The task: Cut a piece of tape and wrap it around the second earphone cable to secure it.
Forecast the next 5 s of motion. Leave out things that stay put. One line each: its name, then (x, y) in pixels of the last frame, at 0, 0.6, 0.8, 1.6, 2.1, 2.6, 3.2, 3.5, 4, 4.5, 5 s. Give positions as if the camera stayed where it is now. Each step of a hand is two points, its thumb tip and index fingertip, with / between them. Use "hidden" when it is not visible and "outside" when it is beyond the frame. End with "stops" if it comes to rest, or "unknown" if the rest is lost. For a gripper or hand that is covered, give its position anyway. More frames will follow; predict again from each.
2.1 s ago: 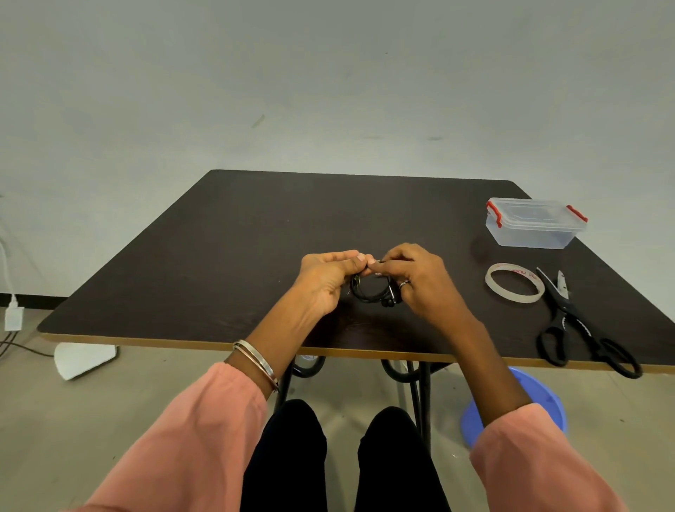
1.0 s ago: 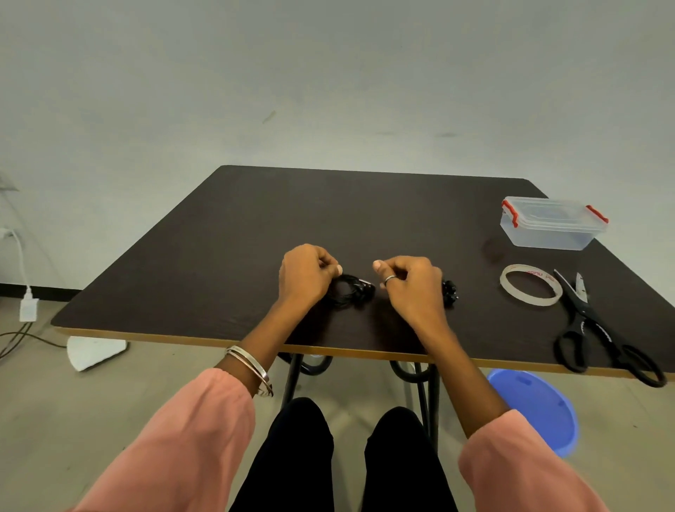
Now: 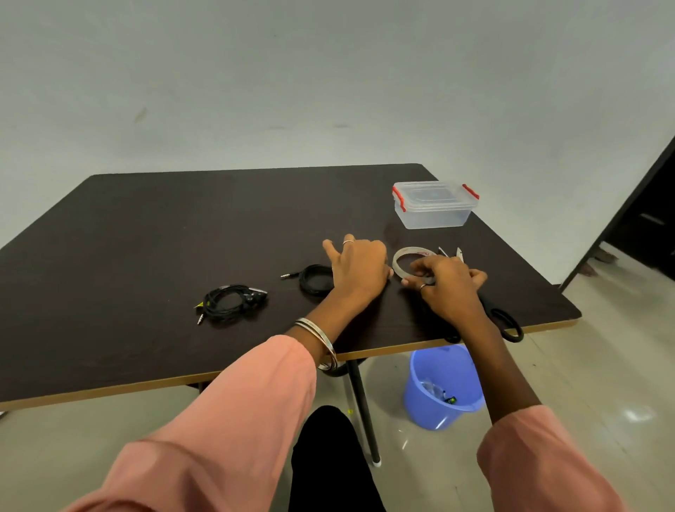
black-handled scissors: (485, 306) (485, 306) (485, 306) (485, 306) (485, 306) (485, 306) (457, 288) (458, 287) (468, 253) (418, 270) (400, 262)
small piece of clear tape: (392, 272) hidden hidden (385, 261) (378, 258) (356, 250) (357, 260) (357, 257) (354, 246) stops
left hand: (387, 265)/(381, 261) (384, 260)/(381, 265) (387, 257)/(383, 260) (378, 257)/(379, 251) (368, 256)/(374, 257) (347, 245)/(350, 246) (348, 246)/(354, 250) (352, 246)/(354, 251) (344, 240)/(347, 245) stops
right hand: (403, 274)/(411, 264) (418, 275)/(414, 275) (419, 275)/(415, 273) (420, 276)/(416, 274) (423, 275)/(415, 276) (431, 270)/(423, 263) (440, 304)/(476, 291) (460, 302)/(477, 289) (463, 281)/(496, 253) (439, 298)/(448, 238) (421, 296)/(427, 235)

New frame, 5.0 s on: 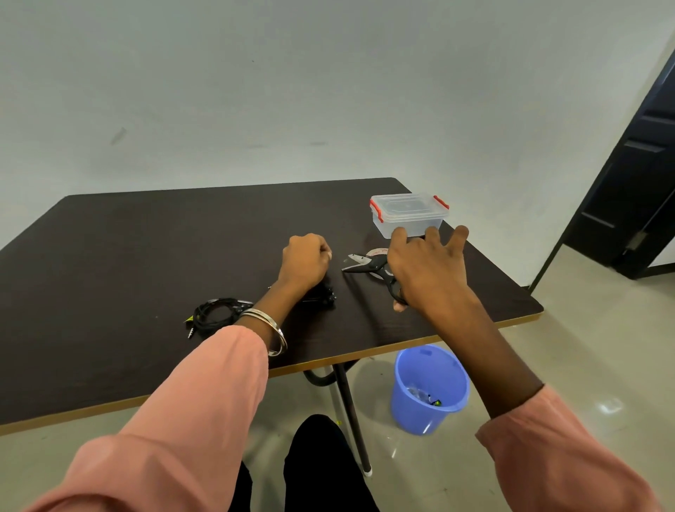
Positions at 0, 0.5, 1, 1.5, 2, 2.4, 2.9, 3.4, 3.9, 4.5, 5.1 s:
coiled black earphones: (320, 295) (320, 295) (320, 295) (320, 295) (320, 295) (320, 295) (320, 295) (320, 295) (309, 291) (301, 275) (312, 279)
black-handled scissors: (381, 267) (371, 266) (371, 264) (393, 254) (433, 280) (417, 289) stops
small piece of clear tape: (334, 258) (335, 258) (332, 260) (326, 255) (330, 234) (331, 238) (306, 249) (300, 251) (320, 245) (315, 253) (315, 249)
left hand: (323, 251)/(328, 256) (324, 251)/(327, 256) (321, 251)/(325, 257) (313, 254)/(320, 262) (321, 236)/(327, 236) (323, 243)/(332, 238) (303, 255)/(313, 240) (295, 263)/(295, 249) (301, 279)/(300, 275) (299, 256)/(303, 258) (306, 262)/(315, 262)
right hand: (401, 299)/(404, 243) (397, 280)/(391, 237) (405, 264)/(398, 237) (396, 285)/(428, 245) (440, 300)/(460, 294) (413, 285)/(432, 276) (308, 241)/(304, 251) (310, 251)/(310, 249) (329, 238)/(326, 239) (323, 244)/(316, 245) (328, 241)/(317, 249)

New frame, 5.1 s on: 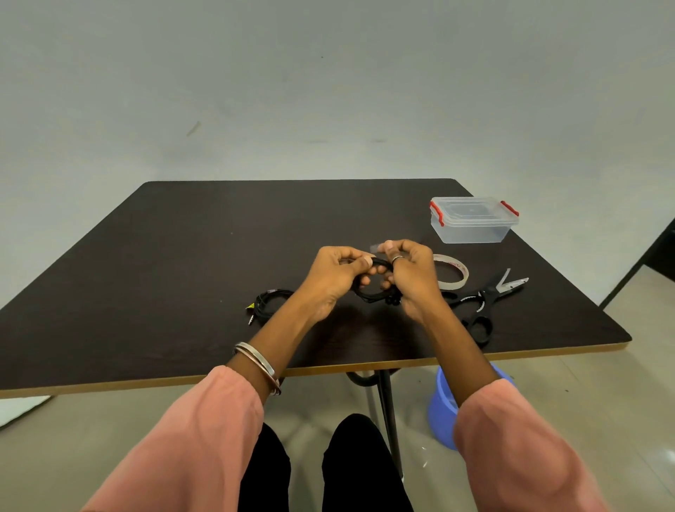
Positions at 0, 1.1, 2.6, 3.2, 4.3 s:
small piece of clear tape: (376, 249) (376, 259) stops
right hand: (391, 242)/(377, 249) (388, 256)/(380, 257) (386, 271)/(380, 260) (400, 257)/(397, 254) (387, 273)/(381, 261)

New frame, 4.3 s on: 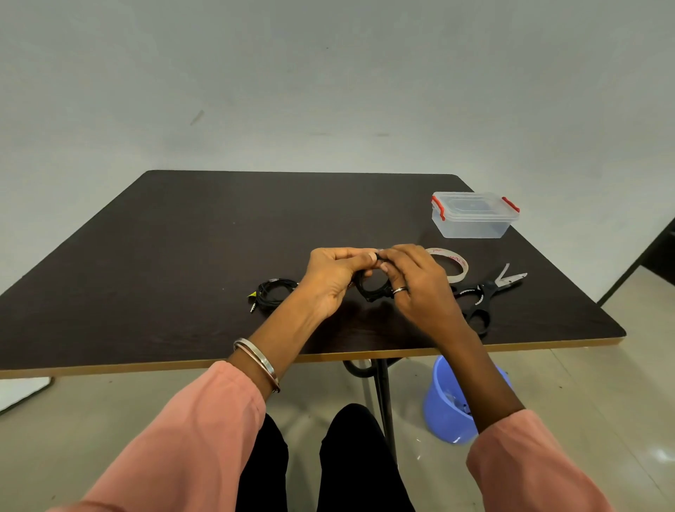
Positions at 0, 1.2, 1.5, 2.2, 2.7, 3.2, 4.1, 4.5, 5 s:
coiled black earphones: (374, 279) (380, 277) (383, 279) (389, 282) (393, 281) (394, 281) (389, 294) (388, 295) (382, 292)
small piece of clear tape: (379, 254) (387, 254) (388, 261) (386, 264) (392, 265) (395, 263) (396, 272) (386, 272) (383, 272)
left hand: (373, 259)/(376, 256) (379, 257)/(384, 257) (380, 259)/(386, 259) (382, 263)/(379, 251) (391, 262)/(393, 259) (394, 258)/(394, 271) (393, 275)/(386, 263) (380, 267)/(373, 266) (375, 263)/(366, 260)
right hand: (387, 264)/(382, 253) (390, 268)/(392, 244) (389, 273)/(395, 241) (397, 270)/(390, 258) (399, 272)/(397, 243) (405, 267)/(411, 227) (402, 260)/(419, 234) (391, 277)/(408, 222) (398, 258)/(395, 250)

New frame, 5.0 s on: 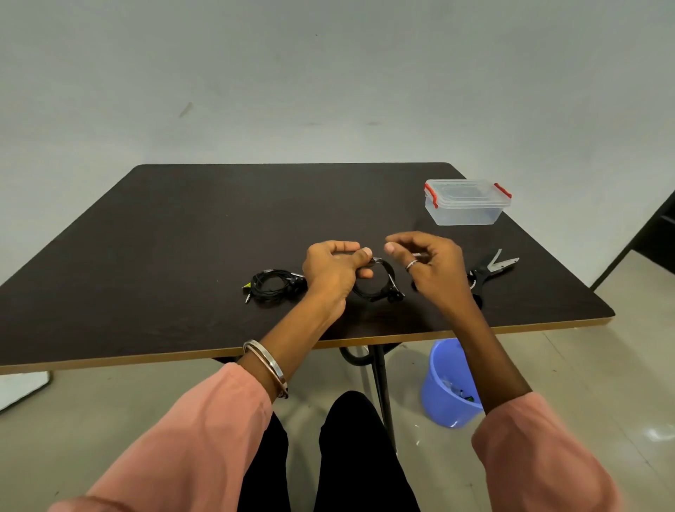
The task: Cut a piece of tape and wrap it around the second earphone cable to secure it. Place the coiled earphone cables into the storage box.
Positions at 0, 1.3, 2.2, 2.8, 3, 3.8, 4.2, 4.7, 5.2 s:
coiled black earphones: (377, 280) (351, 278) stops
clear plastic box with red latches: (466, 207) (466, 207) (464, 205) (376, 195) (332, 213) (302, 231) stops
clear plastic lid: (467, 192) (467, 192) (465, 189) (377, 177) (331, 196) (300, 211) (300, 209) (327, 167) (376, 216)
left hand: (368, 251)/(359, 248) (305, 226)/(311, 229) (439, 200)/(439, 197) (339, 178)/(337, 185) (291, 193)/(291, 201) (244, 211)/(251, 228) (260, 203)/(261, 221) (271, 185)/(264, 175) (265, 195)/(275, 189)
right hand: (390, 245)/(388, 237) (362, 245)/(362, 250) (491, 197)/(509, 191) (401, 189)/(408, 187) (363, 205)/(369, 205) (361, 215)/(358, 227) (339, 208)/(347, 220) (368, 174)/(376, 164) (407, 237)/(398, 235)

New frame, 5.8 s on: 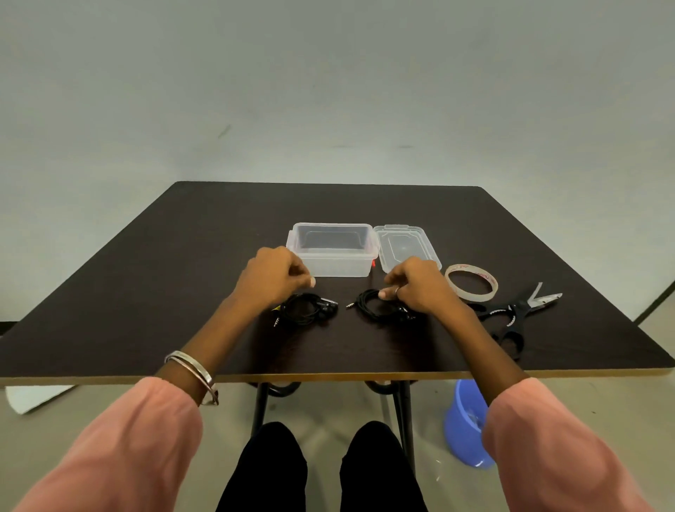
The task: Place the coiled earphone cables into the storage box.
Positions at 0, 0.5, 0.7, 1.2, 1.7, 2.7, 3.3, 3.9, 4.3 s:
coiled black earphones with yellow tag: (305, 309) (300, 292) (293, 252) (286, 218) (303, 218) (329, 241) stops
coiled black earphones: (382, 305) (381, 284) (373, 244) (335, 245) (338, 252) stops
clear plastic lid: (407, 248) (407, 248) (407, 248) (407, 248) (407, 248) (407, 248) (412, 245) (426, 212) (353, 200)
left hand: (312, 280)/(309, 278) (296, 272)/(297, 271) (282, 234)/(283, 230) (274, 206)/(276, 205) (289, 205)/(292, 206) (310, 234)/(310, 232) (407, 273)/(399, 264) (408, 196)/(410, 201) (321, 194)/(324, 197)
right hand: (381, 293)/(386, 285) (391, 268)/(387, 269) (383, 228)/(379, 228) (335, 232)/(338, 234) (339, 239)/(349, 232) (396, 225)/(400, 235) (425, 254)/(440, 260) (462, 193)/(456, 203) (397, 197)/(404, 197)

